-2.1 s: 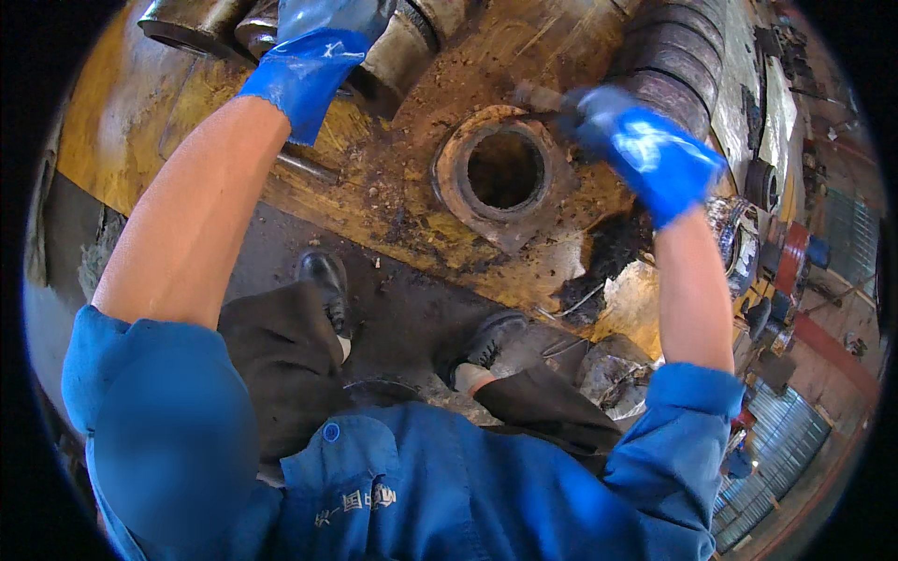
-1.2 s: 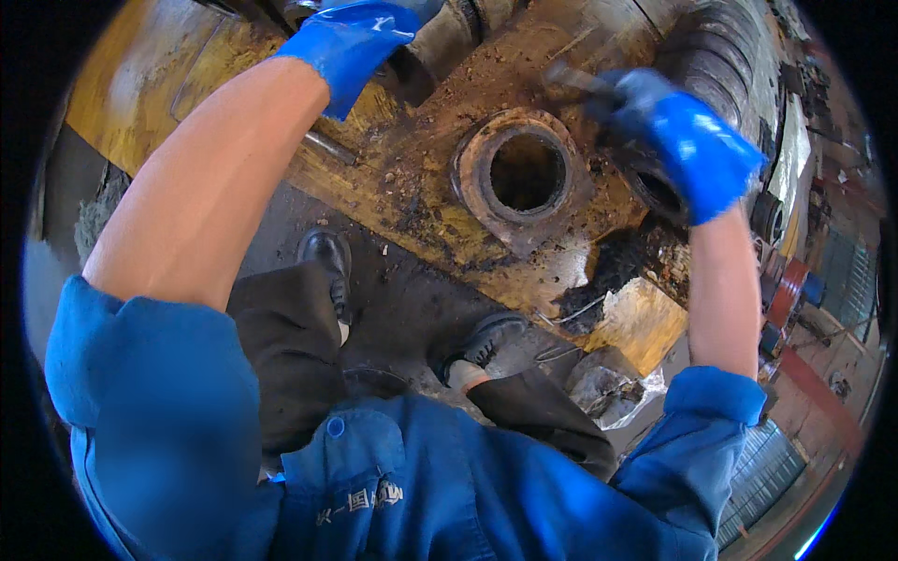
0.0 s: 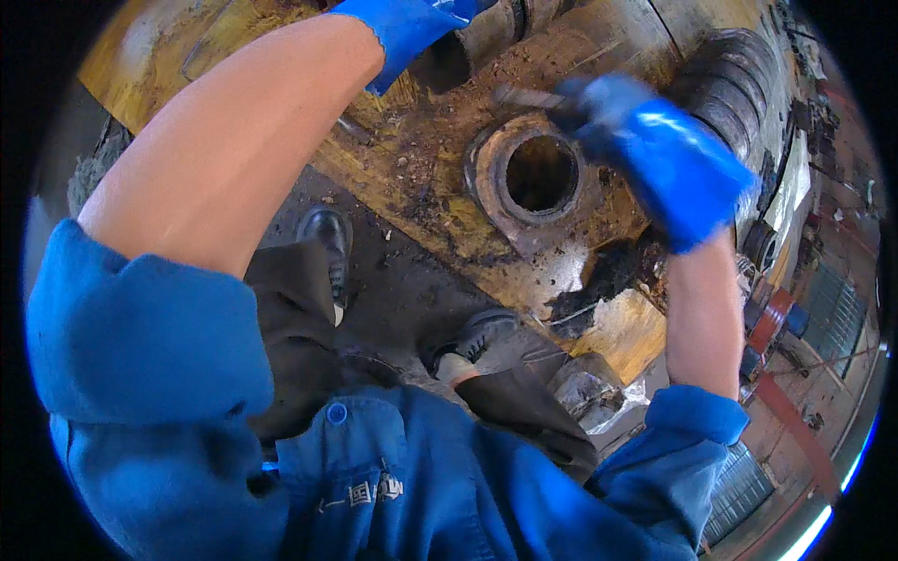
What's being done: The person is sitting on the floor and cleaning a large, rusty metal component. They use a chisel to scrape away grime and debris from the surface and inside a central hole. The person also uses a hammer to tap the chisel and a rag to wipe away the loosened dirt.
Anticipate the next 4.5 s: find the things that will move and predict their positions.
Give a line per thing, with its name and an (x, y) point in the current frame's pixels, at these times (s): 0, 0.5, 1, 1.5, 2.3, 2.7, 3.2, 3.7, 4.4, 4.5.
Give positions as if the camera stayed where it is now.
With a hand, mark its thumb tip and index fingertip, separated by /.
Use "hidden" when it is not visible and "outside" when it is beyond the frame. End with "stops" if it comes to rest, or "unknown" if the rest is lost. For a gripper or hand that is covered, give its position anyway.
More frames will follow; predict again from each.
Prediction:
flat steel scraper with bolt-like cross handle: (557, 107) (589, 114) (572, 148) (585, 143) (584, 138) (599, 121) (583, 146) (577, 145) (489, 302) (489, 302)
left hand: outside outside outside outside outside outside outside outside (531, 24)/outside (550, 78)/(548, 20)
right hand: (572, 129)/(563, 118) (567, 121)/(569, 125) (568, 153)/(568, 161) (573, 153)/(570, 160) (575, 157)/(573, 161) (584, 136)/(577, 151) (572, 155)/(570, 176) (574, 157)/(573, 173) (497, 298)/(478, 303) (497, 301)/(478, 303)

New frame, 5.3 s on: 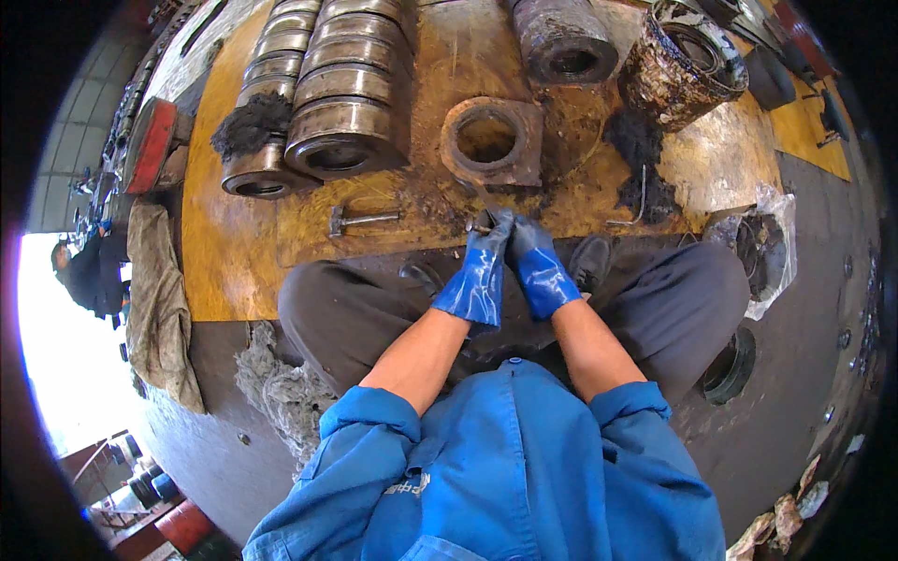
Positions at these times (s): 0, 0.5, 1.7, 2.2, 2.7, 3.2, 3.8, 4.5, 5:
flat steel scraper with bolt-like cross handle: (483, 209) (480, 215) (449, 205) (421, 158) (425, 153) (420, 127) (390, 172) (408, 164) (415, 127)
left hand: (500, 213)/(499, 210) (476, 219)/(495, 218) (441, 223)/(454, 224) (420, 180)/(427, 179) (417, 165)/(419, 161) (407, 143)/(411, 138) (381, 171)/(386, 172) (394, 164)/(402, 165) (405, 122)/(415, 130)
right hand: (495, 235)/(498, 228) (480, 223)/(489, 227) (446, 204)/(468, 221) (415, 173)/(430, 188) (423, 152)/(427, 168) (409, 167)/(414, 159) (522, 152)/(539, 143) (524, 158)/(535, 155) (523, 158)/(536, 156)

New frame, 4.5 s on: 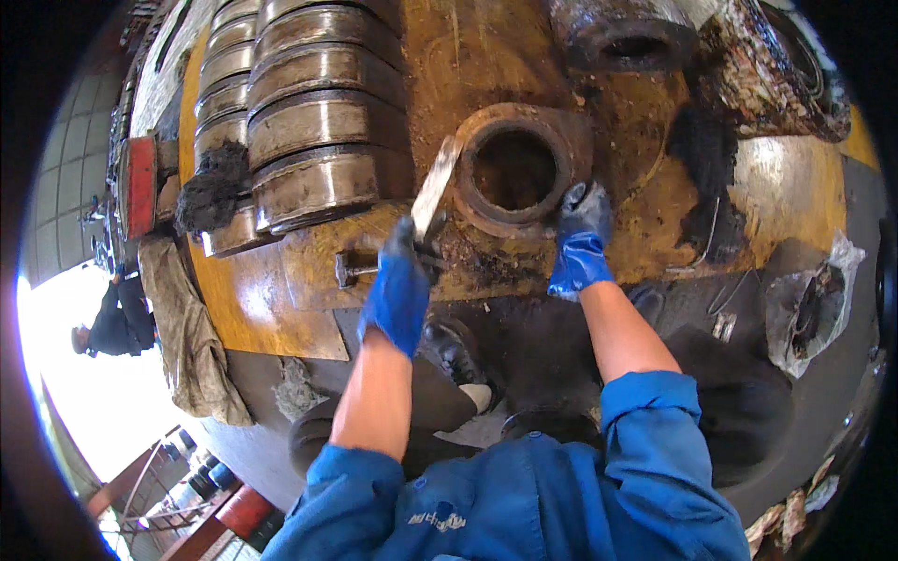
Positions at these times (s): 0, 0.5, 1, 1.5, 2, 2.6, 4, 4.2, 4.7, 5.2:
flat steel scraper with bolt-like cross handle: (422, 213) (424, 165) (439, 141) (430, 121) (419, 145) (457, 272) (538, 269) (569, 254) (524, 235) (513, 247)
left hand: (403, 218)/(415, 215) (408, 163)/(425, 166) (424, 135)/(436, 150) (418, 118)/(424, 137) (428, 143)/(421, 146) (466, 281)/(463, 274) (534, 297)/(542, 265) (485, 263)/(509, 257) (544, 217)/(558, 218) (524, 229)/(545, 228)
right hand: (577, 185)/(591, 177) (576, 187)/(592, 179) (570, 187)/(588, 178) (575, 183)/(587, 180) (573, 183)/(586, 179) (581, 179)/(595, 175) (581, 279)/(559, 253) (587, 278)/(575, 256) (561, 280)/(526, 249) (558, 291)/(530, 263)

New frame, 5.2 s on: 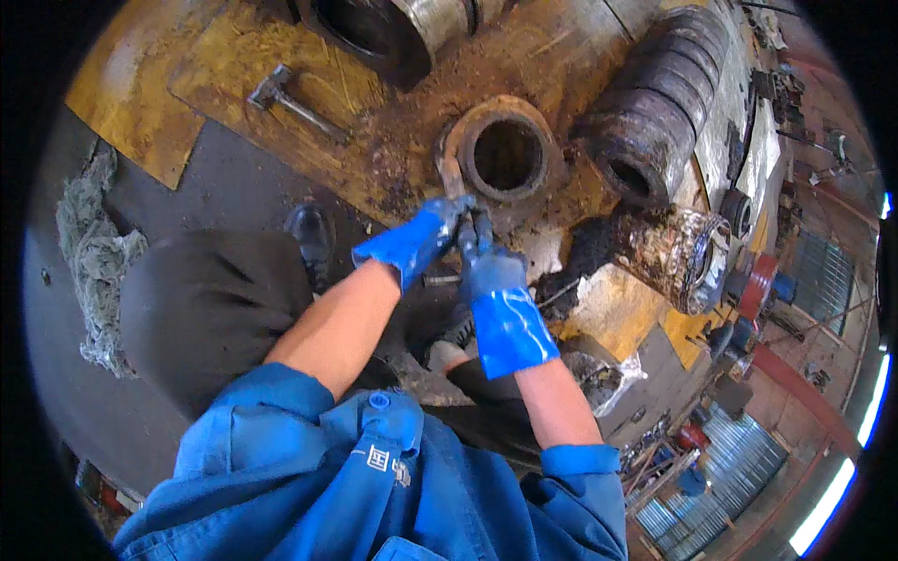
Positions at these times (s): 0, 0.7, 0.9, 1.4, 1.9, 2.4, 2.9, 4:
flat steel scraper with bolt-like cross handle: (460, 203) (463, 177) (462, 188) (458, 184) (463, 165) (469, 179) (498, 243) (478, 257)
left hand: (475, 198)/(488, 211) (480, 176)/(487, 193) (479, 170)/(490, 189) (476, 178)/(490, 183) (490, 164)/(505, 167) (483, 172)/(498, 176) (512, 228)/(524, 233) (497, 107)/(481, 96)
right hand: (480, 263)/(471, 227) (468, 231)/(468, 203) (464, 239)/(466, 207) (454, 244)/(459, 223) (478, 226)/(479, 205) (491, 248)/(475, 208) (529, 294)/(510, 267) (459, 297)/(472, 273)

